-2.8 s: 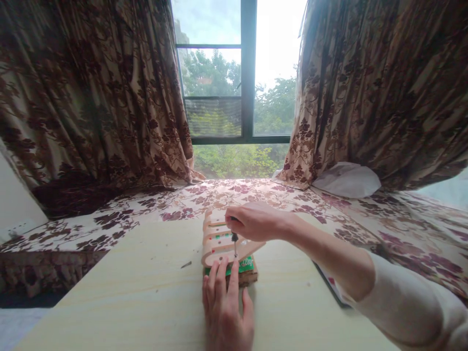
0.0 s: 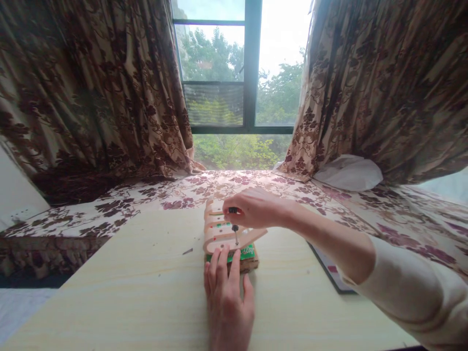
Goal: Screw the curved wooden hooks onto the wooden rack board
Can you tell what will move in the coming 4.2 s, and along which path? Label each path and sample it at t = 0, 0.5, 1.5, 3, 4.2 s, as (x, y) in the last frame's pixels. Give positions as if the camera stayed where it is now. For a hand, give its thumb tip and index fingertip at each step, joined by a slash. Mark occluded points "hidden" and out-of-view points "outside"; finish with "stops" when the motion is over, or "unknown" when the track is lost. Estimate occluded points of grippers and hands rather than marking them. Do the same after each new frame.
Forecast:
left hand: (238, 275)/(239, 253) (238, 274)/(239, 253) (237, 276)/(238, 254) (238, 277)/(238, 254) (235, 275)/(230, 248)
right hand: (229, 217)/(230, 219) (228, 215)/(234, 217) (227, 211)/(232, 216) (232, 216)/(233, 219) (234, 219)/(241, 221)

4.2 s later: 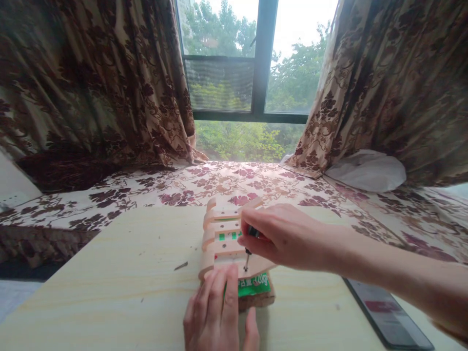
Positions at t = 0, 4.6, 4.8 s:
black-handled screwdriver: (250, 245) (262, 292) (265, 299)
wooden rack with curved hooks: (228, 240) hidden (236, 283)
green and brown box: (254, 288) hidden (280, 346)
right hand: (245, 238)/(254, 239) (252, 265)/(262, 268) (254, 299)/(269, 296)

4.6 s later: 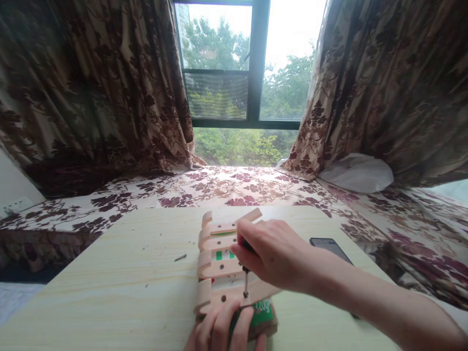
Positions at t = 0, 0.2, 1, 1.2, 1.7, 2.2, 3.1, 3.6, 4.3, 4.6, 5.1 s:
black-handled screwdriver: (246, 265) (246, 267) (244, 282) (253, 262) (245, 277) (248, 272) (252, 268) (249, 269) (250, 270) (248, 267) (247, 275)
right hand: (238, 245)/(247, 249) (237, 266)/(249, 266) (233, 264)/(243, 263) (242, 242)/(254, 247) (239, 257)/(244, 256) (246, 263)/(250, 262) (250, 266)/(253, 260) (242, 255)/(252, 256) (245, 259)/(252, 260) (244, 256)/(248, 258) (243, 265)/(249, 270)

